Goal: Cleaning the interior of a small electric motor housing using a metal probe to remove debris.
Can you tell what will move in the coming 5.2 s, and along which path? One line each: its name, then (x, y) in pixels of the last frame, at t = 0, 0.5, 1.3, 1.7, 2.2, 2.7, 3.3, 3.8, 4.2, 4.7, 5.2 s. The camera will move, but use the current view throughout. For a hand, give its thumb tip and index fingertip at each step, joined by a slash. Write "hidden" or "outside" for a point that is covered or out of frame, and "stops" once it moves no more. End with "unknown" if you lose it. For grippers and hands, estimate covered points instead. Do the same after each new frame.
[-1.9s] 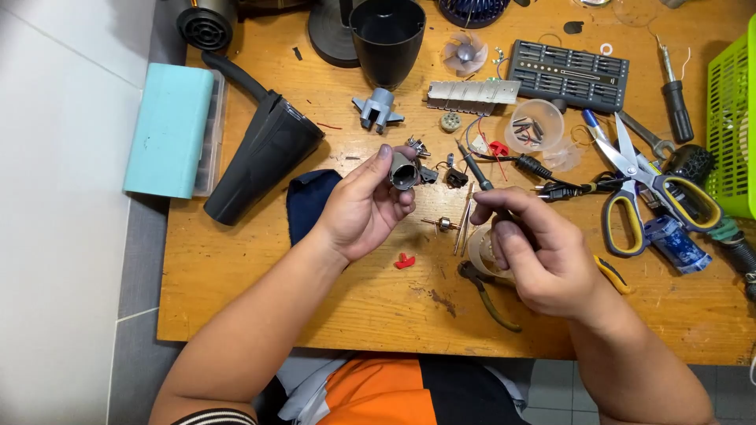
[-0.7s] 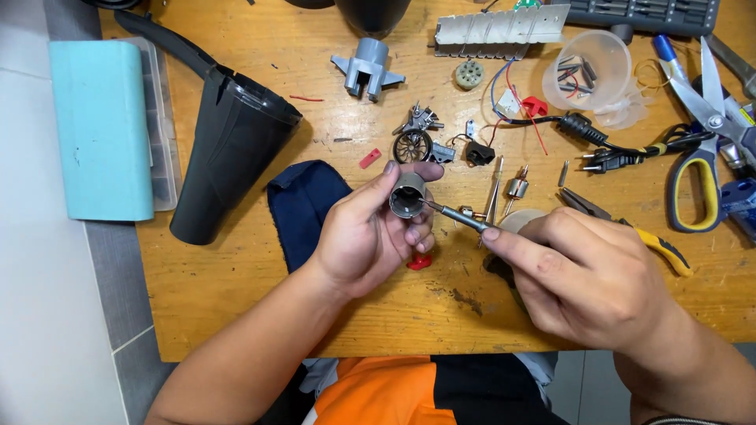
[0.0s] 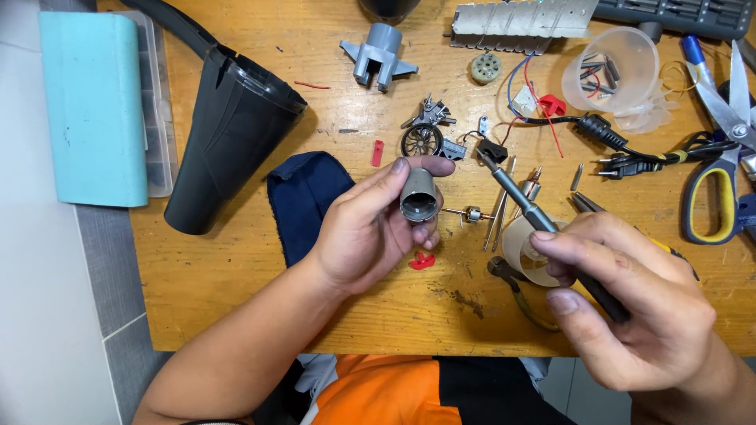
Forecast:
cylindrical metal motor housing: (418, 196) (439, 194) (440, 207) (447, 206) (435, 214) (438, 216) (439, 192) (436, 199) (439, 203) (439, 205) (444, 218)
gray precision screwdriver (metal probe): (555, 241) (588, 276) (577, 296) (596, 289) (598, 295) (592, 300) (611, 263) (609, 262) (606, 260) stops
left hand: (405, 167)/(449, 167) (416, 177)/(443, 172) (423, 185)/(453, 184) (429, 194)/(452, 176) (456, 217)/(437, 187) (466, 226)/(443, 187) (425, 179)/(456, 159) (423, 185)/(456, 173) (426, 187)/(457, 182) (429, 176)/(436, 204) (438, 192)/(453, 211)
right hand: (560, 290)/(544, 238) (566, 286)/(569, 245) (551, 299)/(551, 264) (574, 295)/(583, 259) (584, 297)/(589, 267) (574, 304)/(580, 272) (600, 253)/(595, 225) (596, 251)/(598, 227) (591, 253)/(594, 224) stops

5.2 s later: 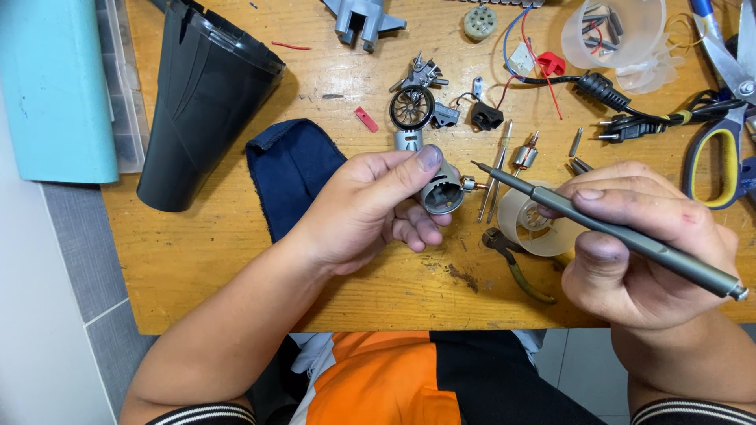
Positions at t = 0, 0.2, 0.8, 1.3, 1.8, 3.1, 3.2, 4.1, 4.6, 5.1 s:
cylindrical metal motor housing: (439, 189) (442, 192) (445, 194) (444, 191) (439, 184) (446, 189) (447, 188) (441, 185) (432, 172) (439, 177)
gray precision screwdriver (metal probe): (608, 229) (608, 231) (605, 281) (556, 277) (548, 286) (548, 287) (549, 285) (550, 255) (513, 261) (517, 267)
left hand: (433, 160)/(450, 182) (437, 165)/(455, 184) (442, 171)/(462, 179) (439, 172)/(461, 178) (431, 166)/(460, 170) (431, 174)/(467, 166) (433, 177)/(469, 163) (432, 178)/(459, 159) (417, 165)/(446, 143) (421, 168)/(455, 146)
right hand: (593, 220)/(594, 192) (593, 222)/(591, 195) (578, 273)/(583, 255) (522, 273)/(532, 248) (524, 284)/(525, 260) (517, 287)/(525, 257) (521, 285)/(528, 252) (516, 246)/(520, 224) (487, 258)/(503, 232) (488, 266)/(505, 238)

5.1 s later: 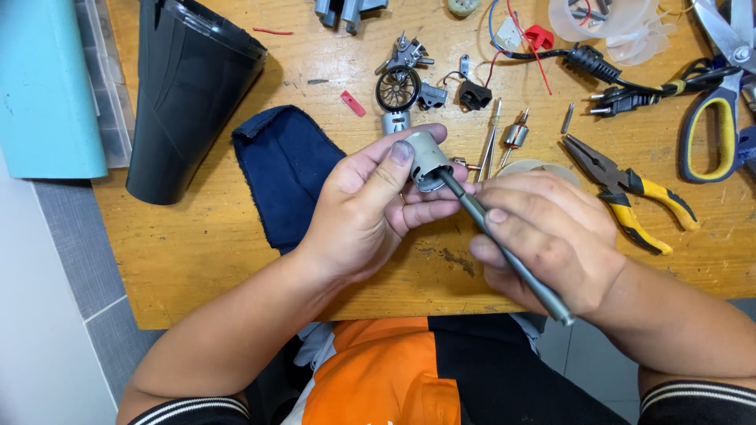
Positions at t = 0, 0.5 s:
cylindrical metal motor housing: (426, 162) (385, 162)
gray precision screwdriver (metal probe): (504, 246) (654, 160)
left hand: (407, 152)/(442, 130) (359, 148)/(397, 135)
right hand: (476, 247)/(491, 217) (676, 170)/(648, 136)

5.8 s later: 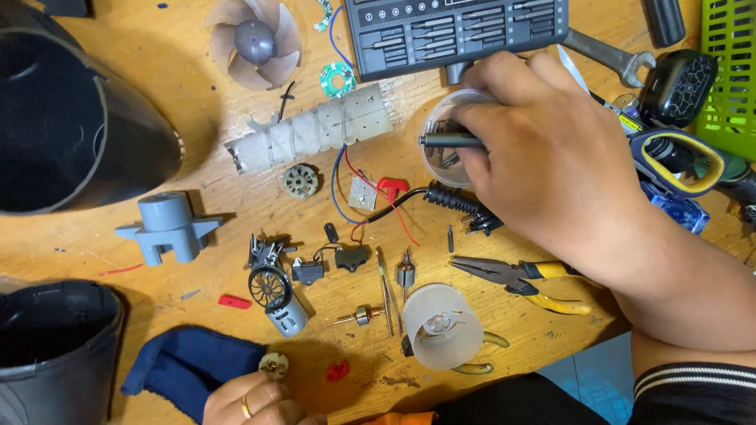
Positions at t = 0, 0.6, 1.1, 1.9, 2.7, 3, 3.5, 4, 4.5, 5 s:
cylindrical metal motor housing: hidden (307, 417) (315, 401) (307, 375) (290, 380) (289, 379) (296, 351) (314, 376) (325, 374) (332, 381)
gray precision screwdriver (metal probe): (467, 141) (524, 59) (422, 355) (426, 388) (422, 378) (431, 360) (449, 332) outside outside outside
left hand: (332, 394)/outside (345, 388)/(337, 379) (360, 385)/(362, 367) (302, 339)/(317, 323) (306, 352)/(319, 332) (319, 359)/(329, 339) (263, 343)/(297, 314) (277, 360)/(315, 348) (301, 363)/(320, 337) (307, 366)/(331, 352)
right hand: (468, 145)/(471, 127) (509, 85)/(514, 45) (381, 365)/(377, 362) outside/(392, 345) (402, 400)/(374, 348) (397, 377)/(374, 334) (453, 338)/(404, 315) outside/(407, 403) outside/(399, 418) outside

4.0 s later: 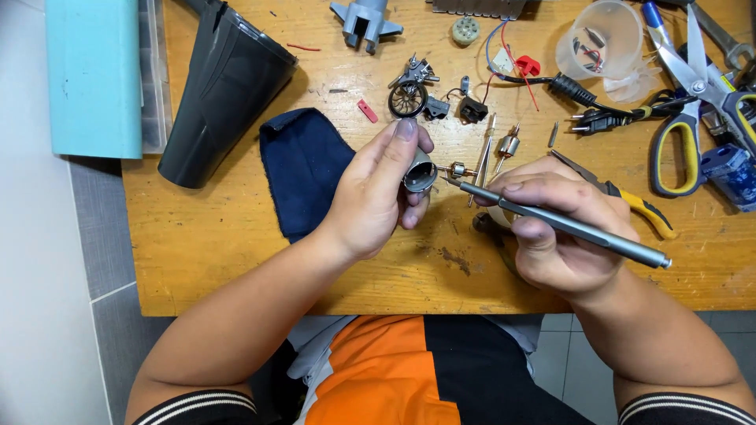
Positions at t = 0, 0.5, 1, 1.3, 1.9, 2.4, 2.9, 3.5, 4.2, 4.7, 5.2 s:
cylindrical metal motor housing: (418, 172) (427, 177) (431, 183) (433, 187) (434, 196) (425, 194) (422, 188) (422, 188) (420, 186) (420, 181) (424, 179)
gray precision screwdriver (metal probe): (555, 220) (547, 228) (535, 240) (531, 244) (528, 232) (507, 252) (496, 255) (490, 259) (482, 261) (474, 259) (490, 248)
left hand: (408, 127)/(426, 154) (428, 136)/(431, 151) (430, 143)/(436, 165) (434, 147)/(444, 175) (434, 154)/(449, 189) (416, 150)/(439, 184) (410, 142)/(435, 178) (410, 142)/(435, 177) (407, 139)/(433, 173) (405, 134)/(434, 168) (409, 136)/(438, 166)
right hand: (523, 224)/(511, 192) (511, 232)/(504, 194) (498, 242)/(491, 206) (489, 247)/(486, 209) (478, 223)/(475, 207) (461, 237)/(463, 216) (457, 242)/(455, 218) (454, 243)/(455, 220) (447, 251)/(454, 226) (442, 249)/(453, 224) (454, 237)/(462, 212)

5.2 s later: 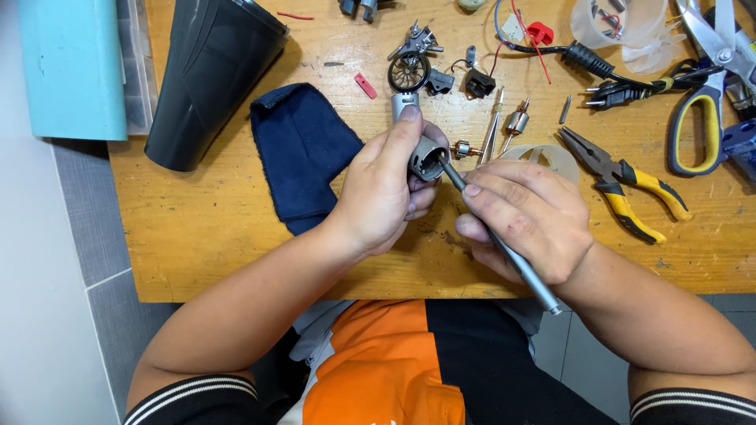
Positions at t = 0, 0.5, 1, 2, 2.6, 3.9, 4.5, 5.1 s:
gray precision screwdriver (metal probe): (497, 233) (527, 228) (531, 225) (487, 246) (486, 245) (490, 228) (551, 202) (558, 215)
left hand: (410, 111)/(442, 144) (408, 100)/(441, 137) (428, 124)/(452, 159) (406, 112)/(436, 147) (404, 110)/(437, 143) (411, 112)/(441, 138) (426, 121)/(444, 153) (421, 116)/(446, 149)
right hand: (459, 221)/(467, 194) (489, 219)/(489, 185) (483, 213)/(476, 187) (452, 235)/(458, 207) (451, 232)/(459, 202) (454, 214)/(462, 189) (497, 192)/(489, 173) (512, 197)/(497, 178)

